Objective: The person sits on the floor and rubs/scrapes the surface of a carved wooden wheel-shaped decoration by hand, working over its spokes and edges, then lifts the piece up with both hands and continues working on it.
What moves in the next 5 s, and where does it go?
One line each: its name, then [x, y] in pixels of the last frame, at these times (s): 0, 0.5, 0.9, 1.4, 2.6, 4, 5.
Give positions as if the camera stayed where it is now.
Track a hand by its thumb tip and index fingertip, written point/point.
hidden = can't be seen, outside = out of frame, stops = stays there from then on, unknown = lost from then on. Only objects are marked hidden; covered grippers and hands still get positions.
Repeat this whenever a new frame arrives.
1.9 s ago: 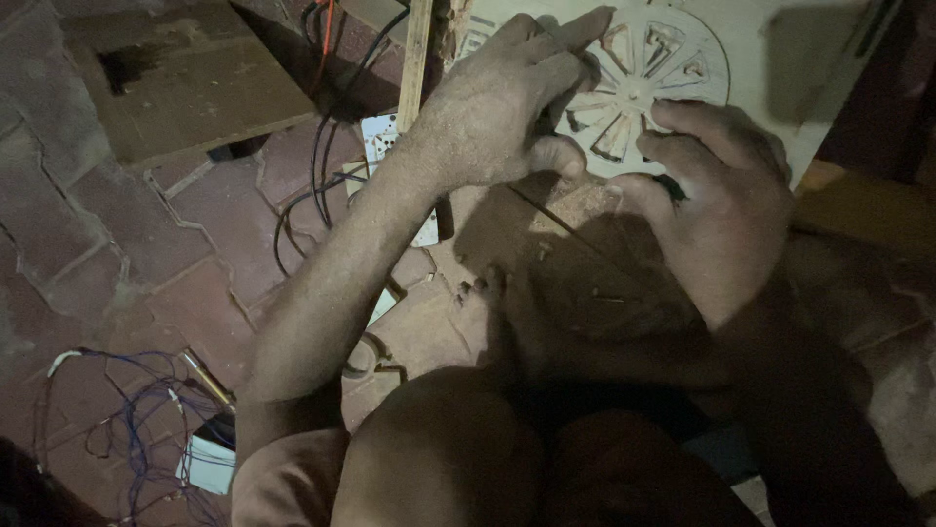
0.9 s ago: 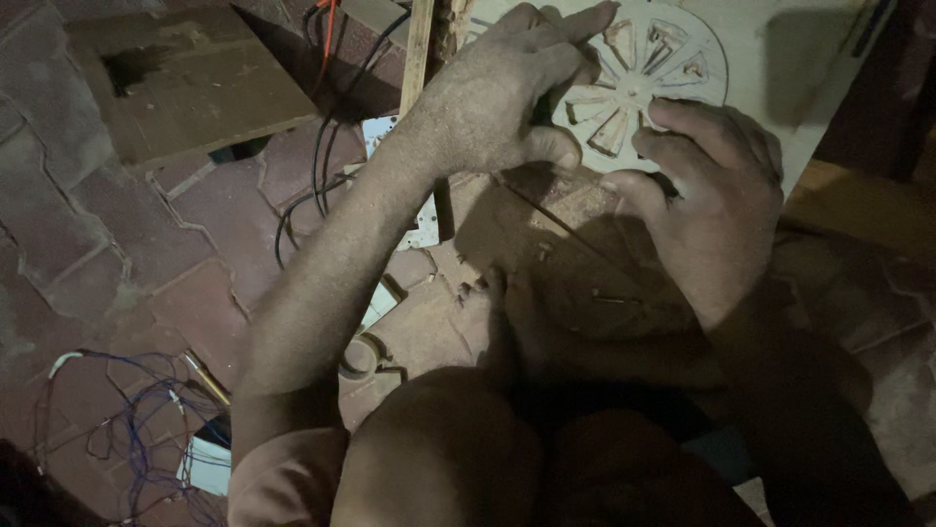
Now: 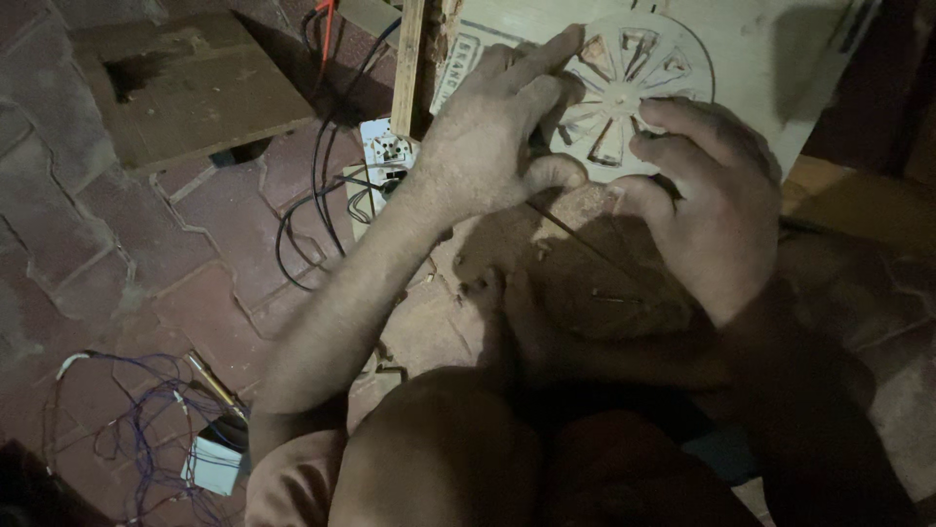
left hand: [589, 191]/[563, 87] [587, 194]/[563, 96] [586, 200]/[559, 105] [573, 202]/[561, 102] [543, 178]/[561, 86] [545, 174]/[566, 81] [553, 193]/[572, 67]
right hand: [616, 188]/[641, 159] [615, 197]/[638, 155] [620, 199]/[640, 162] [606, 200]/[631, 165] [582, 202]/[618, 178] [584, 200]/[623, 178] [598, 189]/[619, 168]

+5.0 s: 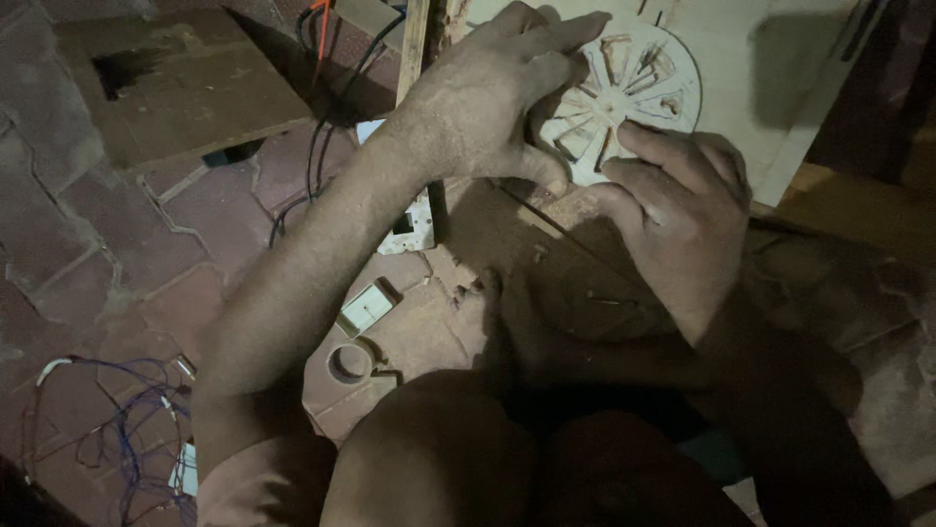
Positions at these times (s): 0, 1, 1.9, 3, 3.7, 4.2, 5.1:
carved wooden spoked wheel: [611, 105] [622, 95] [625, 102] [633, 91] [622, 107] [618, 115] [618, 122]
left hand: [549, 196]/[569, 71] [558, 185]/[571, 66] [564, 181]/[563, 79] [569, 183]/[573, 69] [561, 191]/[563, 87] [560, 201]/[553, 99] [570, 210]/[548, 123]
right hand: [595, 193]/[615, 171] [594, 178]/[619, 167] [606, 186]/[620, 175] [608, 172]/[629, 166] [600, 192]/[619, 180] [596, 196]/[615, 186] [606, 207]/[620, 197]

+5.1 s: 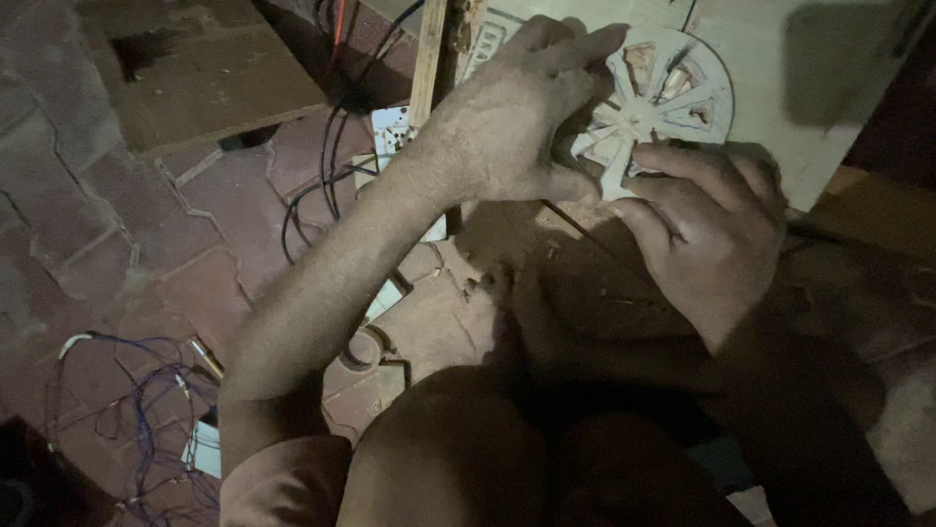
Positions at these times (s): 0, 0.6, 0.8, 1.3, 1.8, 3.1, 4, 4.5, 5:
carved wooden spoked wheel: [639, 116] [642, 111] [641, 109] [642, 106] [646, 97] [653, 90] [655, 86] [650, 89] [642, 106]
left hand: [585, 205]/[567, 114] [573, 182]/[571, 105] [577, 194]/[588, 84] [579, 190]/[599, 74] [580, 188]/[594, 78] [595, 183]/[609, 63] [595, 176]/[602, 61] [593, 180]/[605, 57] [584, 186]/[591, 85]
right hand: [623, 203]/[638, 193] [626, 197]/[640, 191] [620, 190]/[638, 190] [622, 186]/[639, 186] [624, 182]/[641, 177] [632, 173]/[648, 171] [626, 171]/[650, 162] [629, 171]/[647, 163] [630, 192]/[646, 182]

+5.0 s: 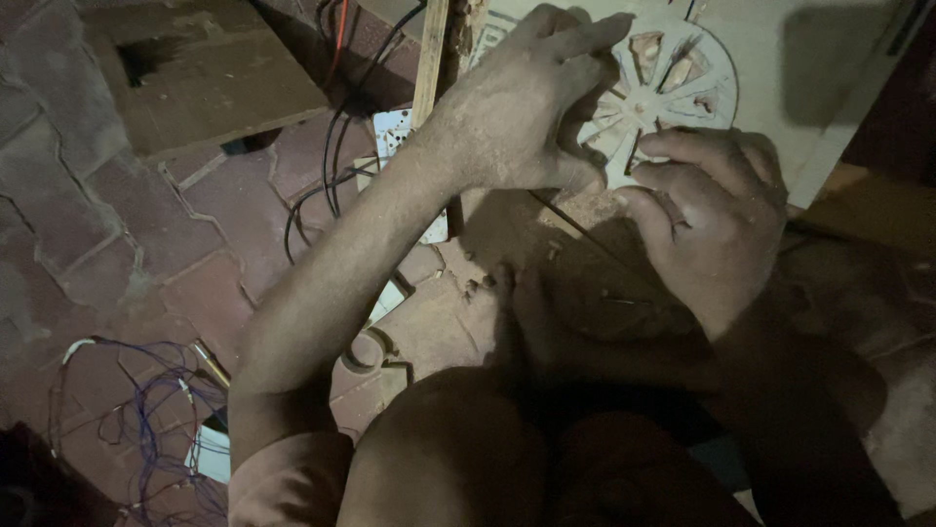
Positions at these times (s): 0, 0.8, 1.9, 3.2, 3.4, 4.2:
left hand: [585, 187]/[591, 87] [583, 209]/[581, 108] [575, 185]/[566, 117] [589, 188]/[590, 89] [592, 187]/[596, 78] [598, 183]/[592, 82]

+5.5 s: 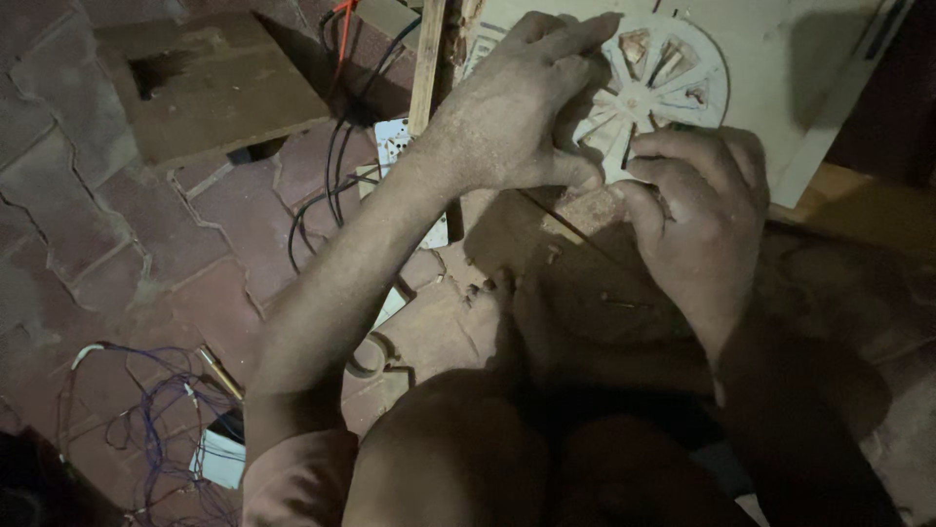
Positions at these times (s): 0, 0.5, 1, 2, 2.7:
carved wooden spoked wheel: [636, 102] [644, 83] [636, 179] [599, 183] [617, 146]
left hand: [585, 191]/[588, 82] [598, 190]/[600, 60] [581, 271]/[569, 153] [552, 215]/[551, 121] [559, 209]/[556, 152]
right hand: [622, 180]/[641, 179] [625, 174]/[645, 169] [611, 257]/[615, 252] [697, 211]/[725, 138] [661, 214]/[681, 136]

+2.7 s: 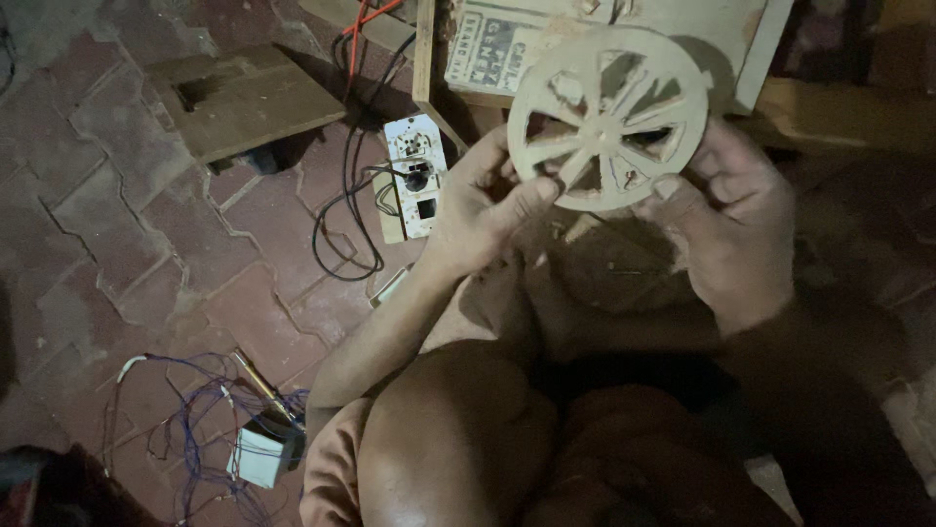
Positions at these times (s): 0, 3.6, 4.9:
carved wooden spoked wheel: [604, 126] outside outside
right hand: [650, 183]/[661, 110] [770, 14]/[784, 14] outside

